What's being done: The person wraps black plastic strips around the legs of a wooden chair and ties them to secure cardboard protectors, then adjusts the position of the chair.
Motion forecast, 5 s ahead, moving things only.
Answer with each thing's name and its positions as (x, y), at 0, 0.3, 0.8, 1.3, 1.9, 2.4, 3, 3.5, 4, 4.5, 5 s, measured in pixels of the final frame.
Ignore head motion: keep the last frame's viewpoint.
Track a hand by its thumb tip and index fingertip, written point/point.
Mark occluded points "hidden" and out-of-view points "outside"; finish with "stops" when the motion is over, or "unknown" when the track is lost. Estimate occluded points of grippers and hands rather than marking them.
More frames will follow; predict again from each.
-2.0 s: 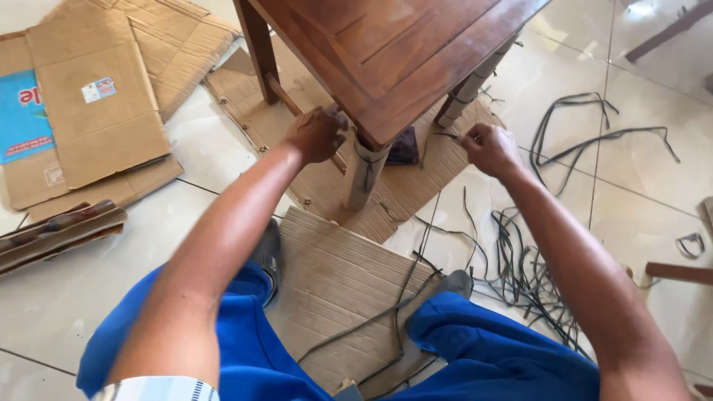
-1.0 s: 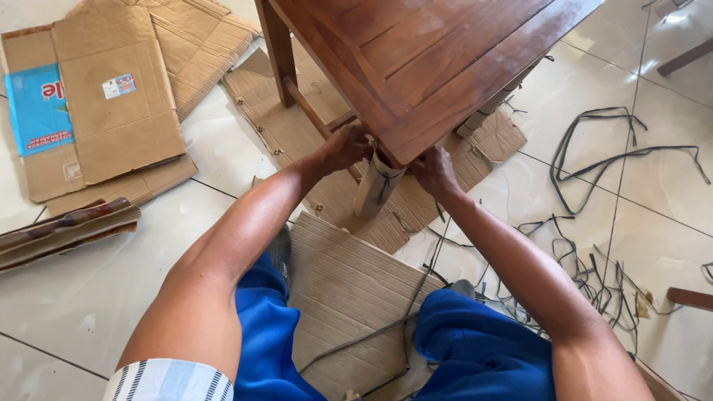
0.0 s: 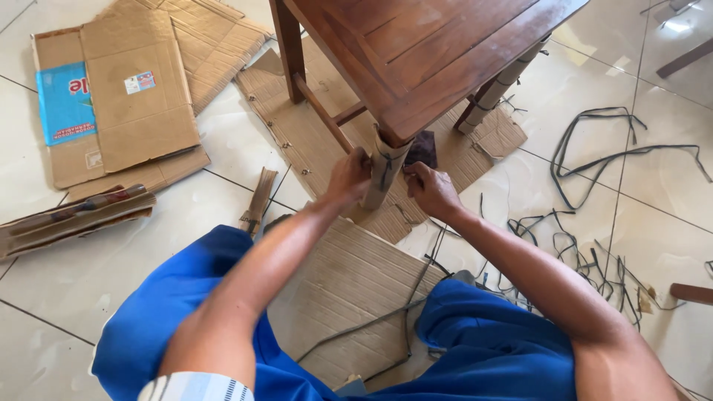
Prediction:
black plastic strip: (392, 169) (389, 175) (383, 189) (382, 199) (382, 206) (382, 206) (377, 197) (374, 191) (375, 183) (372, 183) (377, 190)
left hand: (373, 163)/(369, 166) (368, 168)/(368, 169) (370, 179)/(370, 182) (370, 188)/(370, 191) (385, 194)/(383, 195) (387, 194)/(384, 194) (376, 211)/(375, 206) (341, 177)/(365, 184) (374, 184)/(373, 187) (378, 189)/(373, 188) (373, 197)/(373, 194)
right hand: (409, 181)/(404, 173) (402, 184)/(396, 177) (392, 197)/(389, 195) (396, 211)/(395, 210) (387, 218)/(389, 218) (389, 210)/(391, 198) (391, 200)/(380, 192) (382, 193)/(380, 189) stops

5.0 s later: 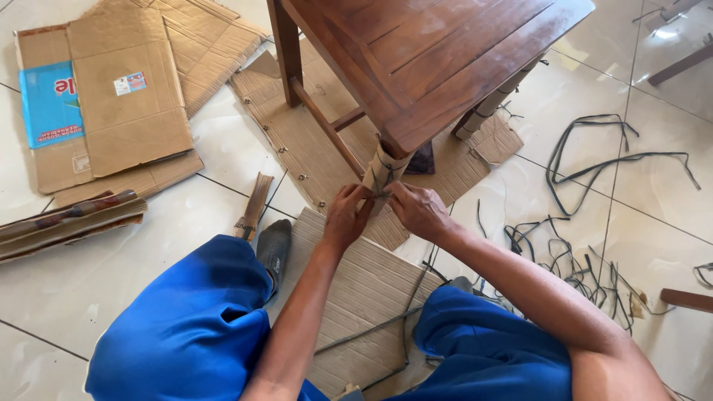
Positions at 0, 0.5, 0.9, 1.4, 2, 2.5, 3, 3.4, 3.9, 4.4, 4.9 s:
black plastic strip: (380, 194) (379, 180) (381, 180) (387, 181) (381, 188) (376, 184) (383, 186) (385, 183) (386, 178) (390, 178) (385, 180)
left hand: (375, 200)/(376, 198) (363, 173)/(363, 176) (368, 173)/(369, 175) (368, 195)/(383, 183) (375, 200)/(382, 197) (359, 172)/(367, 176) (381, 182)/(378, 187) (381, 178)/(378, 182) (383, 181)/(382, 183) (383, 182)/(380, 184) (380, 189)/(381, 183)
right hand: (387, 200)/(389, 194) (399, 191)/(395, 181) (396, 207)/(391, 197) (406, 187)/(403, 179) (388, 196)/(383, 186) (388, 189)/(383, 184) stops

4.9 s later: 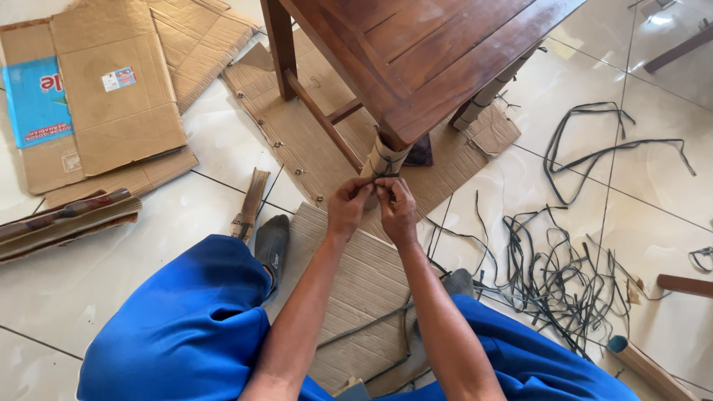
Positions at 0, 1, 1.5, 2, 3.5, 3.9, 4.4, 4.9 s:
thin black plastic strip: (459, 235) (459, 235) (459, 235) (459, 235) (478, 240) (475, 241) (504, 218) (418, 237)
left hand: (371, 188)/(372, 182) (365, 168)/(368, 175) (366, 178)/(365, 168) (379, 208)/(368, 183) (408, 291)/(409, 277) (407, 291)/(410, 277) (422, 264)/(425, 257) (407, 218)/(413, 223)
right hand: (379, 188)/(376, 184) (395, 183)/(396, 184) (391, 197)/(392, 195) (388, 221)/(388, 216) (474, 255)/(471, 248) (480, 266)/(480, 256) (500, 221)/(505, 214) (423, 250)/(420, 241)

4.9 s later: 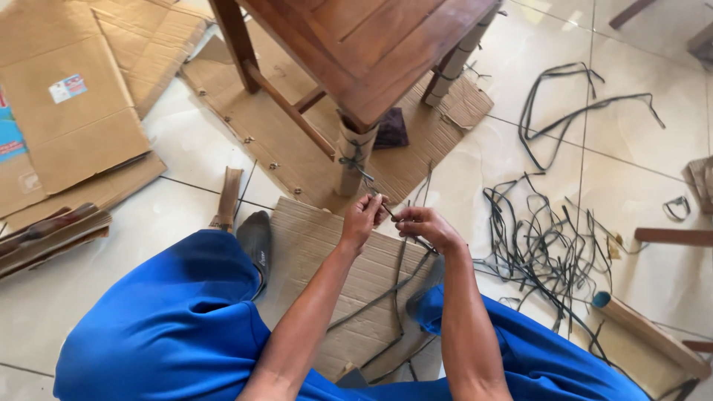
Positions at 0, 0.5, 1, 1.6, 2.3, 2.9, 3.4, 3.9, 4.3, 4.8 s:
thin black plastic strip: (391, 214) (356, 196) (364, 150) (303, 154) (342, 210) (338, 203) (339, 203) (338, 203) (338, 203) (336, 192)
left hand: (380, 196)/(387, 200) (339, 188)/(342, 190) (324, 158)/(328, 147) (331, 155)/(338, 145) (331, 168)/(332, 170) (336, 180)/(332, 183) (341, 187)/(340, 187) (348, 192)/(346, 193) stops
right hand: (399, 226)/(395, 218) (373, 200)/(377, 206) (388, 147)/(392, 150) (367, 152)/(374, 158) (364, 170)/(362, 166) (355, 193)/(352, 188) (350, 199)/(346, 197) (345, 210)/(340, 208) (346, 214)/(340, 209) (339, 187)/(345, 189)

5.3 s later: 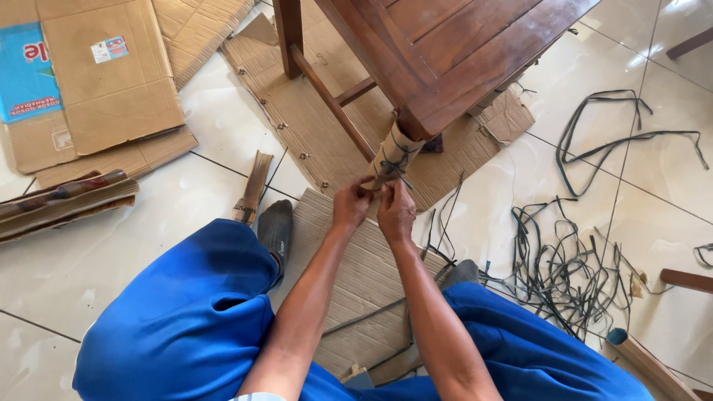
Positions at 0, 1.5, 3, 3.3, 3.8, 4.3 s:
left hand: (372, 197)/(374, 182) (373, 180)/(373, 184) (364, 171)/(363, 173) (360, 174)/(360, 175) (361, 179)/(360, 180) (368, 196)/(371, 191)

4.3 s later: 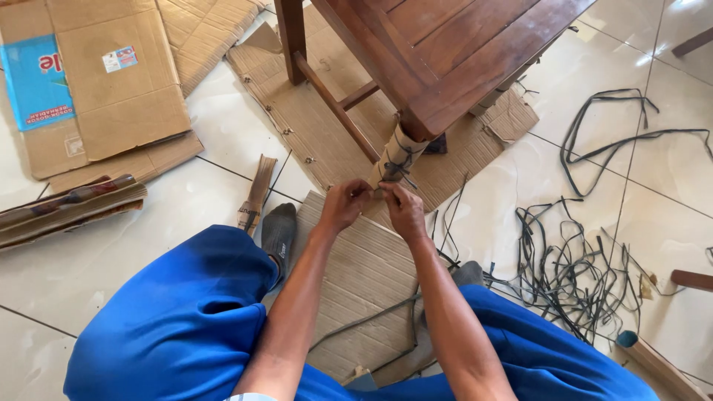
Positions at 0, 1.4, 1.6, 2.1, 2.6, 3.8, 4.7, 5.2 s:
left hand: (367, 198)/(371, 193) (376, 179)/(375, 183) (375, 179)/(374, 184) (374, 185)/(374, 182) (368, 187)/(372, 184) (372, 193)/(374, 157) (425, 168)/(397, 138) (418, 171)/(395, 148)
right hand: (383, 194)/(380, 186) (381, 187)/(385, 185) (380, 188)/(381, 182) (378, 187)/(374, 182) (375, 192)/(374, 187) (383, 206)/(397, 178) (401, 157)/(400, 162) (385, 171)/(393, 170)

